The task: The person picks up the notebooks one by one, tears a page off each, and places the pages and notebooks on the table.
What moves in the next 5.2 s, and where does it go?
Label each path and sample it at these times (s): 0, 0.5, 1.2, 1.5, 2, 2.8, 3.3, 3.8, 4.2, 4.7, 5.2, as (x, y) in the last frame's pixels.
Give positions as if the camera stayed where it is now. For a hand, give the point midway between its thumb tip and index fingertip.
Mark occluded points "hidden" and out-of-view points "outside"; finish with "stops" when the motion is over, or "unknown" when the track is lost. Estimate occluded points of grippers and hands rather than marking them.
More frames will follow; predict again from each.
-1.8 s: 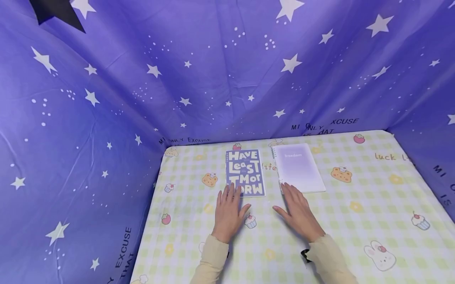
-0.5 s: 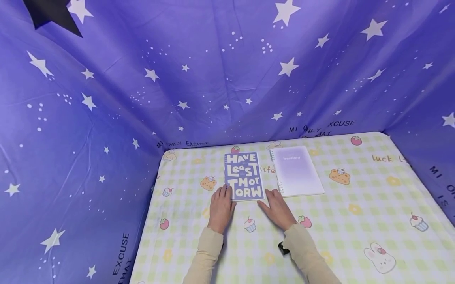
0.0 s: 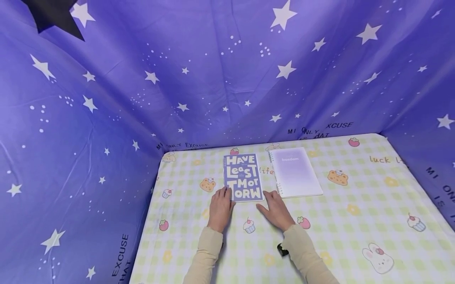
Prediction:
blue lettered spiral notebook: (242, 177) (242, 177) (242, 175) (242, 175) (242, 174) (239, 173) (237, 173) (235, 174) (234, 174) (233, 175) (230, 175)
left hand: (238, 196) (239, 198) (237, 195) (237, 195) (238, 196) (236, 195) (236, 194) (235, 194) (231, 190) (224, 183) (214, 183)
right hand: (267, 198) (267, 198) (267, 195) (265, 190) (264, 188) (256, 183) (250, 182) (243, 180) (236, 183) (228, 189) (225, 199)

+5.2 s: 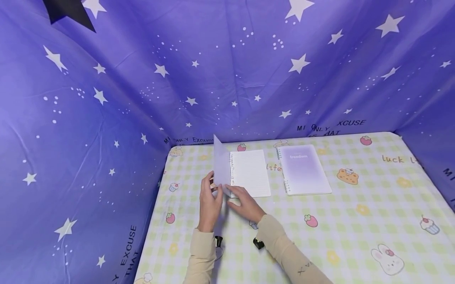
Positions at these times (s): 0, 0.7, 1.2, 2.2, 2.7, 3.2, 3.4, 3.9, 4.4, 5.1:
left hand: (222, 179) (210, 184) (207, 189) (215, 193) (232, 190) (238, 192) stops
right hand: (232, 195) (233, 204) (232, 205) (238, 202) (253, 180) (259, 169) (261, 166) (262, 161) (263, 159) (268, 155)

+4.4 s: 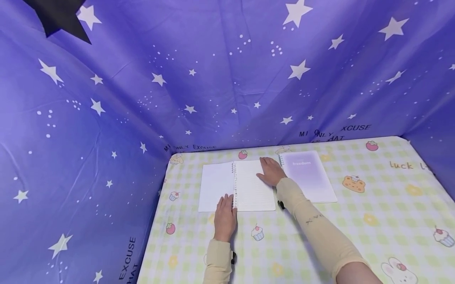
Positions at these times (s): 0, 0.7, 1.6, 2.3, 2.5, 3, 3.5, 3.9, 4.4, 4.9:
white notebook page: (254, 185) (255, 185) (254, 185) (254, 185) (254, 186) (253, 186) (250, 190) (248, 189) (245, 186) (245, 186)
right hand: (265, 166) (270, 161) (270, 161) (267, 163) (267, 162) (262, 160) (257, 177) (253, 186) (252, 190) (252, 196)

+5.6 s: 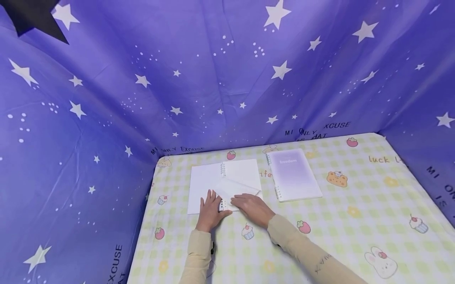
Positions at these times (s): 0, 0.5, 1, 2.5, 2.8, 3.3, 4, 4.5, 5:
white notebook page: (236, 191) (233, 199) (236, 212) (235, 218) (236, 227) (236, 235) (236, 240) (244, 246) (240, 239)
left hand: (232, 204) (231, 203) (228, 200) (228, 198) (226, 196) (227, 199) (227, 198) (230, 198) (221, 207)
right hand: (240, 205) (241, 214) (246, 227) (249, 240) (248, 250) (247, 257) (247, 261) (248, 259) (250, 245)

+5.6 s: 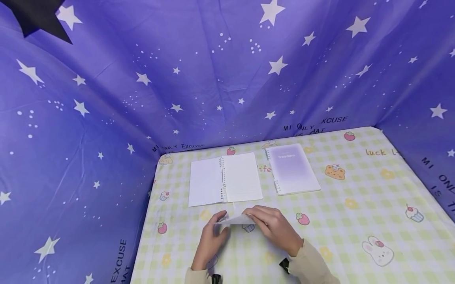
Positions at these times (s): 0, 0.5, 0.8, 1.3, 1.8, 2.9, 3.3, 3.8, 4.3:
white notebook page: (238, 219) (239, 221) (242, 227) (244, 236) (246, 240) (245, 240) stops
left hand: (232, 221) (233, 227) (233, 233) (234, 241) (235, 243) (232, 240) (225, 235) (208, 217) (200, 207)
right hand: (252, 217) (255, 208) (257, 205) (258, 209) (258, 212) (258, 210) (255, 207) (241, 202) (232, 198)

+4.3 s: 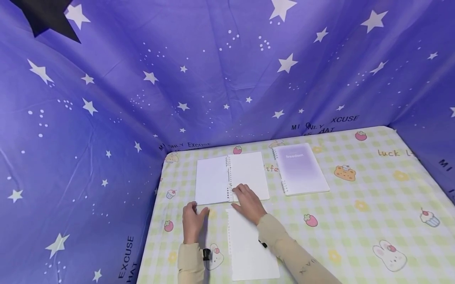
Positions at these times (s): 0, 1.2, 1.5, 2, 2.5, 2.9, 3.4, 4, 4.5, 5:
left hand: (207, 206) (203, 201) (203, 201) (203, 201) (202, 200) (202, 198) (201, 197) (201, 195) (201, 193) (202, 191)
right hand: (238, 198) (237, 195) (236, 195) (234, 195) (235, 195) (236, 195) (236, 195) (227, 195) (222, 197) (222, 196)

